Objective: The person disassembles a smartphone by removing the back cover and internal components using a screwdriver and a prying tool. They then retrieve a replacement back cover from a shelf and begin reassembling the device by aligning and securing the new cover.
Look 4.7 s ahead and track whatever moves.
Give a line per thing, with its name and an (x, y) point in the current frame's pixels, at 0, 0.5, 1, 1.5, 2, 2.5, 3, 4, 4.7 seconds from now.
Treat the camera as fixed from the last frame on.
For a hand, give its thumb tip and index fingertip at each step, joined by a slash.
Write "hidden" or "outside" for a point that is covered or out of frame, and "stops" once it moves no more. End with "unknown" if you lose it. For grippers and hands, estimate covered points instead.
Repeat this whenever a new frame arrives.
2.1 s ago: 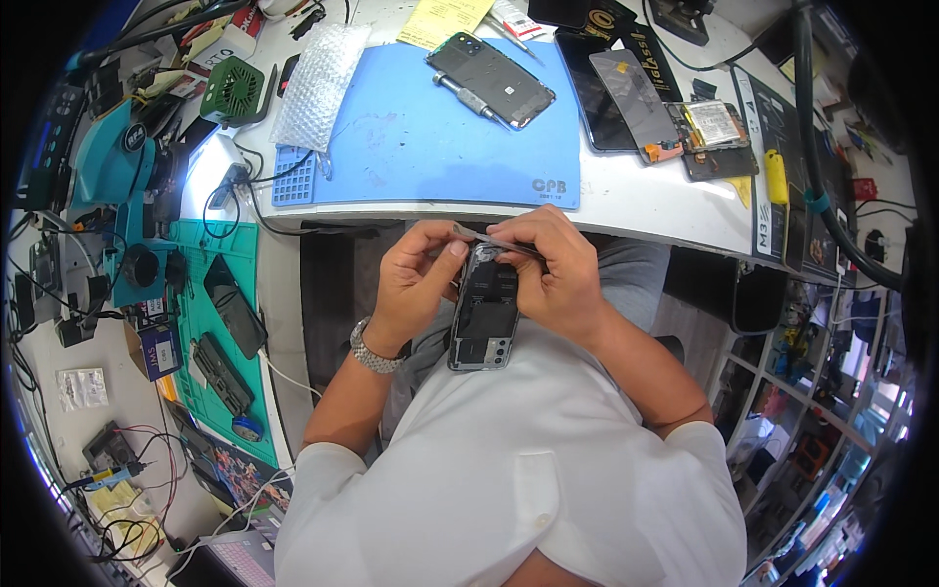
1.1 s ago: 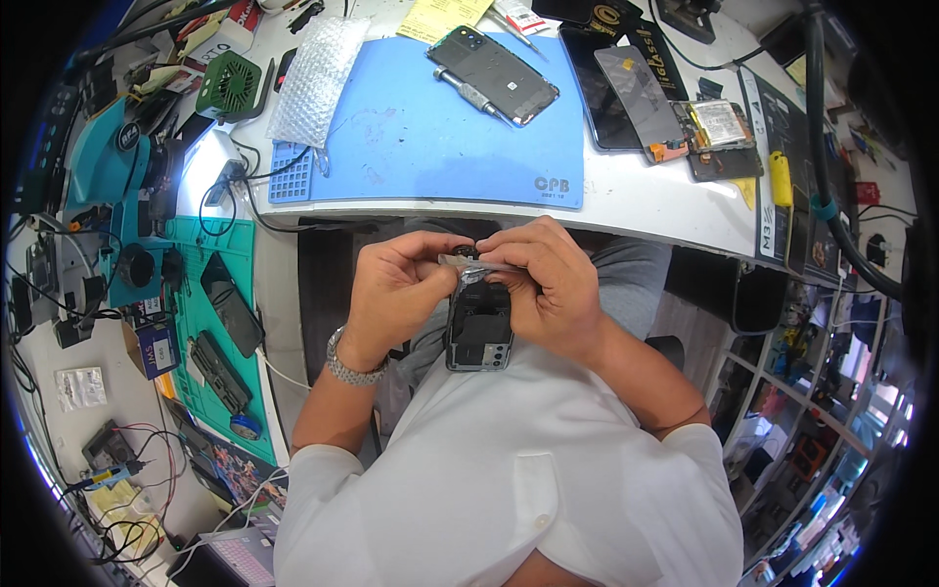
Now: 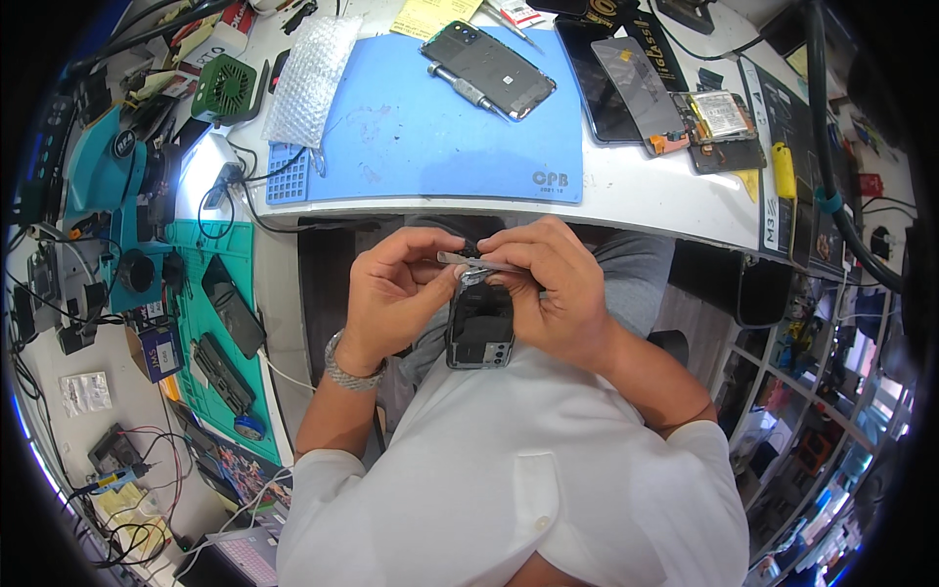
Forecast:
thin metal prying tool: (491, 266) (489, 267) (478, 270) (476, 272) (483, 264) (480, 263) (473, 271) stops

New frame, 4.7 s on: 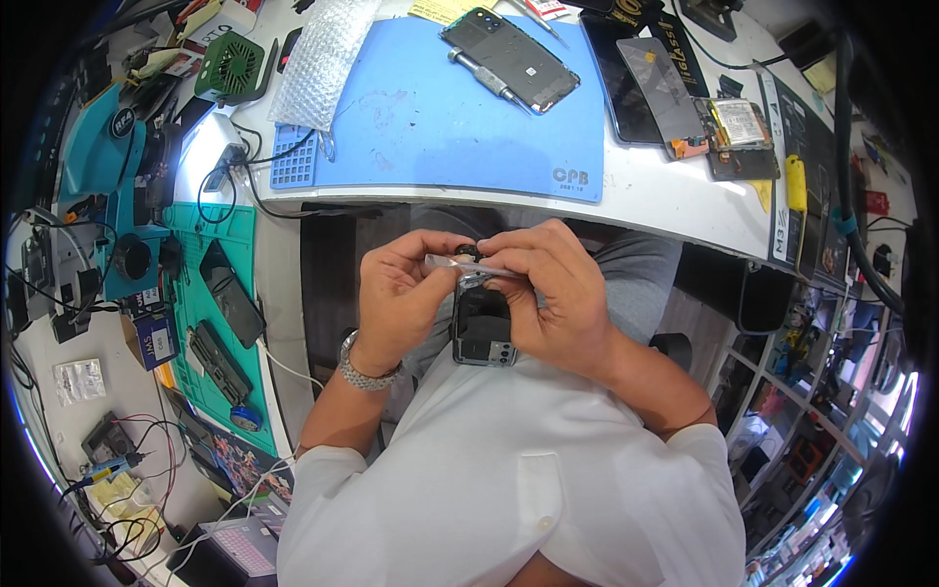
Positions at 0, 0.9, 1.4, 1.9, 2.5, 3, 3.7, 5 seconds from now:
opened smartphone without back cover: (484, 314) (487, 305) (503, 311) (488, 282) (424, 221) (446, 235) (463, 248) (466, 244)
thin metal prying tool: (484, 269) (527, 243) (552, 231) (531, 432) (548, 282) (538, 245) (518, 224) (516, 230)
left hand: (455, 266)/(467, 241) (474, 253)/(482, 238) (493, 289)/(496, 278) (424, 255)/(469, 229) (341, 192)/(446, 147) (424, 197)/(460, 177) (433, 197)/(482, 201) (432, 191)/(482, 197)
right hand: (511, 275)/(498, 260) (517, 260)/(511, 243) (524, 274)/(520, 254) (513, 367)/(497, 375) (533, 273)/(557, 219) (555, 259)/(541, 240) (556, 256)/(532, 226) (544, 268)/(525, 231)

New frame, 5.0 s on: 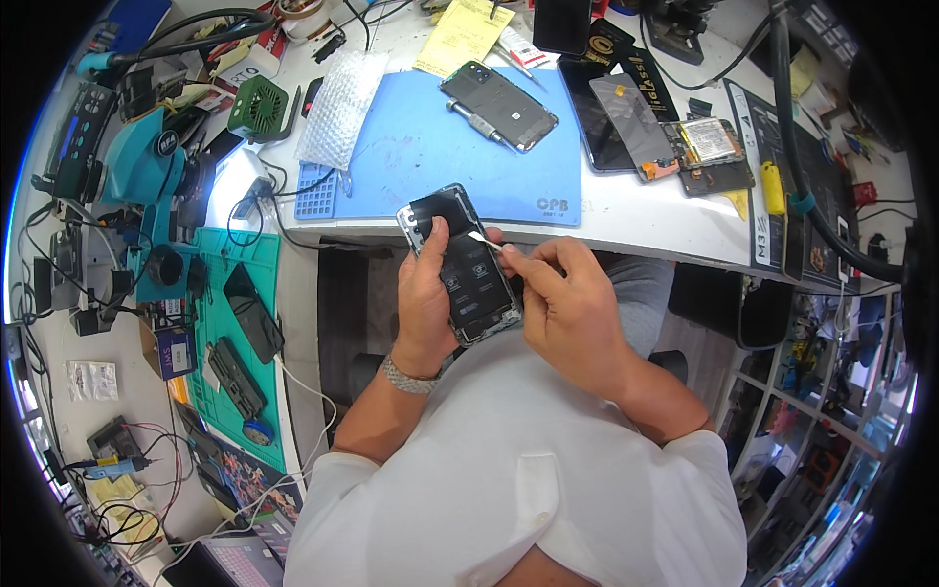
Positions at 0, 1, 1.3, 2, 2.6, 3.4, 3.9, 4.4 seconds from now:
opened smartphone without back cover: (462, 266) (450, 264) (452, 266) (455, 268) (454, 266) (439, 258) (478, 287) (436, 241)
thin metal prying tool: (503, 251) (508, 256) (502, 253) (502, 254) (498, 251) (533, 261) (526, 234) (472, 289)
left hand: (433, 221)/(475, 226) (430, 220)/(463, 223) (433, 221)/(465, 226) (435, 223)/(467, 226) (425, 222)/(468, 223) (386, 225)/(458, 222) (441, 268)/(495, 226) (379, 226)/(453, 208)
right hand: (530, 284)/(510, 251) (545, 288)/(524, 262) (537, 281)/(514, 256) (537, 287)/(512, 258) (531, 285)/(508, 253) (532, 279)/(523, 247) (497, 266)/(509, 266) (470, 312)/(481, 268)

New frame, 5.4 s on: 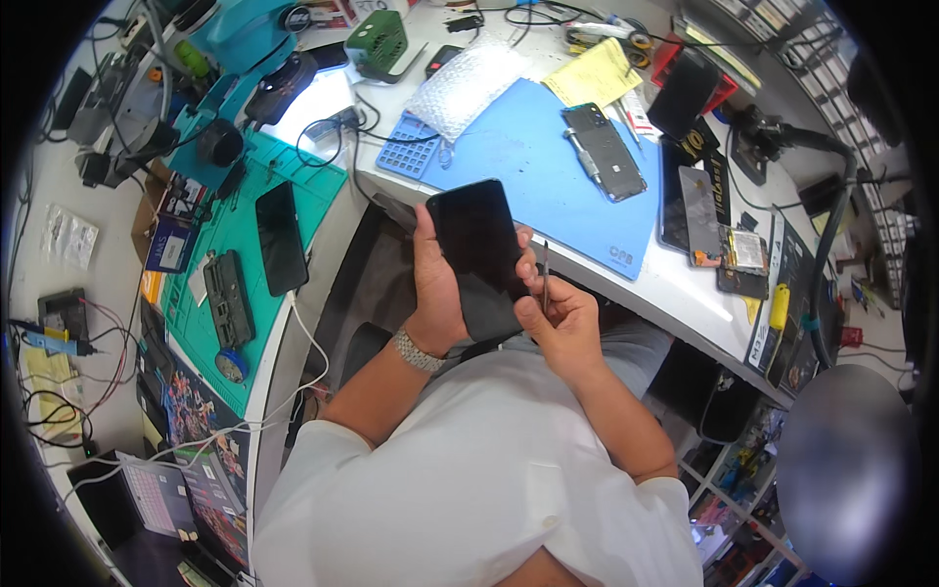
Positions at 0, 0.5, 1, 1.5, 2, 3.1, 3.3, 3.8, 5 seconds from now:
opened smartphone without back cover: (480, 260) (419, 277) (378, 287) (404, 277) (460, 249) (467, 247) (466, 249) (461, 250) (458, 247)
thin metal prying tool: (546, 276) (554, 177) (557, 170) (557, 182) (555, 186) (556, 183) (554, 183) (556, 183) (541, 264)
left hand: (417, 204)/(506, 214) (346, 235)/(433, 224) (304, 252)/(376, 230) (324, 239)/(425, 239) (400, 191)/(474, 200) (402, 195)/(491, 204) (402, 196)/(489, 205) (401, 198)/(476, 198) (396, 205)/(468, 197)
right hand: (521, 303)/(517, 290) (581, 202)/(568, 178) (579, 190)/(576, 176) (574, 202)/(572, 187) (570, 212)/(567, 188) (574, 211)/(569, 189) (575, 211)/(570, 188) (574, 211)/(570, 188) (539, 267)/(545, 256)

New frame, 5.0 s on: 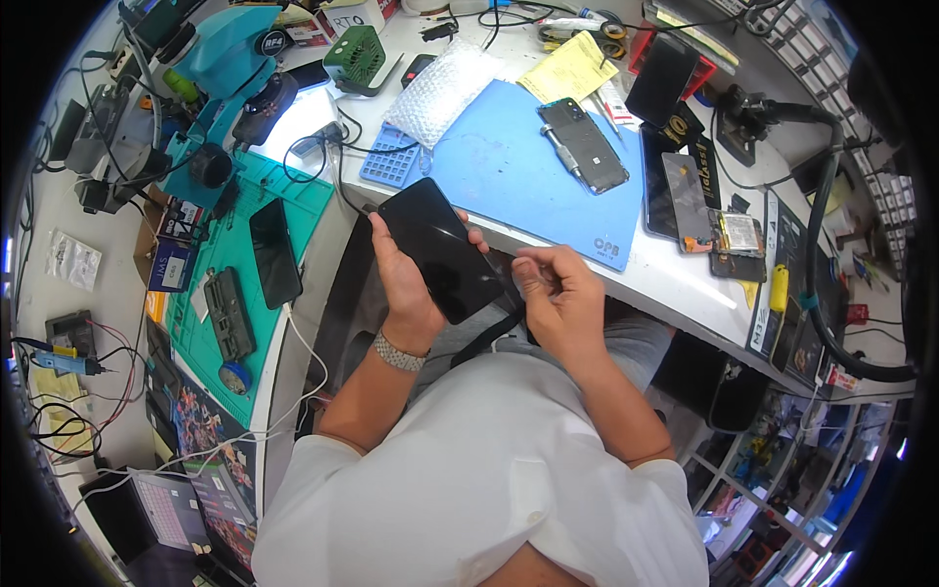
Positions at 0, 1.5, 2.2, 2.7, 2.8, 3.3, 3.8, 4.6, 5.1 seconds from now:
opened smartphone without back cover: (440, 249) (435, 240) (479, 172) (505, 154) stops
thin metal prying tool: (522, 260) (567, 208) (603, 186) stops
silver precision screwdriver: (563, 153) (563, 153) (582, 138) (648, 150) (644, 150) (625, 173) (612, 178) (599, 178) (595, 176)
left hand: (377, 213)/(446, 200) (422, 225)/(431, 205) (427, 146)/(491, 132) (530, 175)/(520, 135) stops
right hand: (521, 263)/(527, 252) (545, 242)/(543, 221) (572, 138)/(583, 138) (629, 153)/(663, 134) (625, 154)/(658, 135) (619, 177)/(658, 162) (606, 182)/(642, 164) (590, 190)/(622, 169) (590, 188)/(605, 166)

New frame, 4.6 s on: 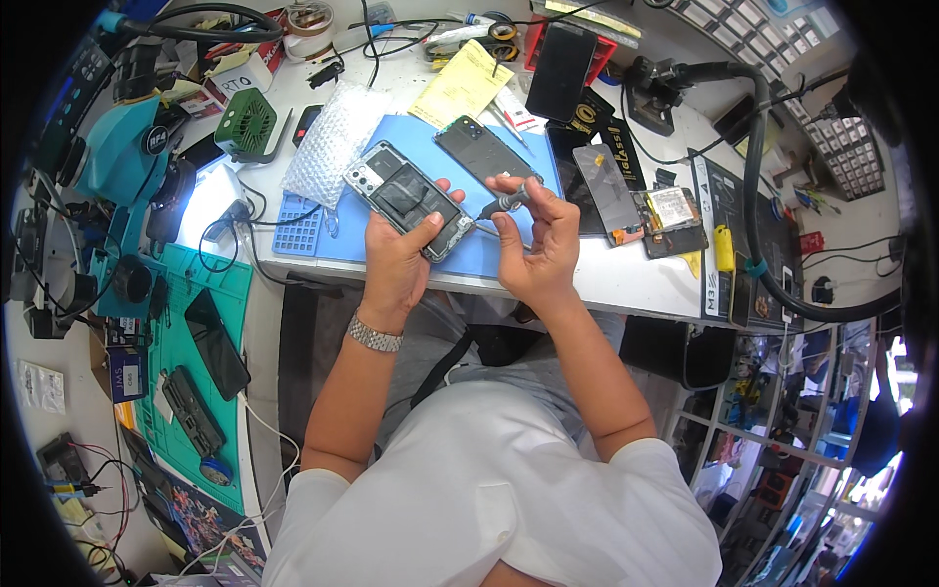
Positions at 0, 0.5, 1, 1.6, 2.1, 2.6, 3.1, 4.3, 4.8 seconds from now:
silver precision screwdriver: (506, 203) (502, 203) (508, 202) (510, 204) (507, 214) (506, 214) (497, 221) (566, 153) (564, 164)
left hand: (443, 215)/(418, 175) (441, 216)/(418, 175) (443, 217)/(424, 179) (442, 217)/(416, 175) (414, 196)/(410, 172) (437, 203)/(407, 188) (452, 208)/(392, 183) (388, 192)/(411, 165) (405, 227)/(400, 160)
right hand: (501, 214)/(529, 186) (500, 212)/(510, 189) (490, 209)/(515, 180) (500, 210)/(528, 183) (474, 233)/(469, 214) (479, 231)/(475, 222) (478, 237)/(466, 213) (543, 159)/(576, 131) (532, 167)/(581, 141)

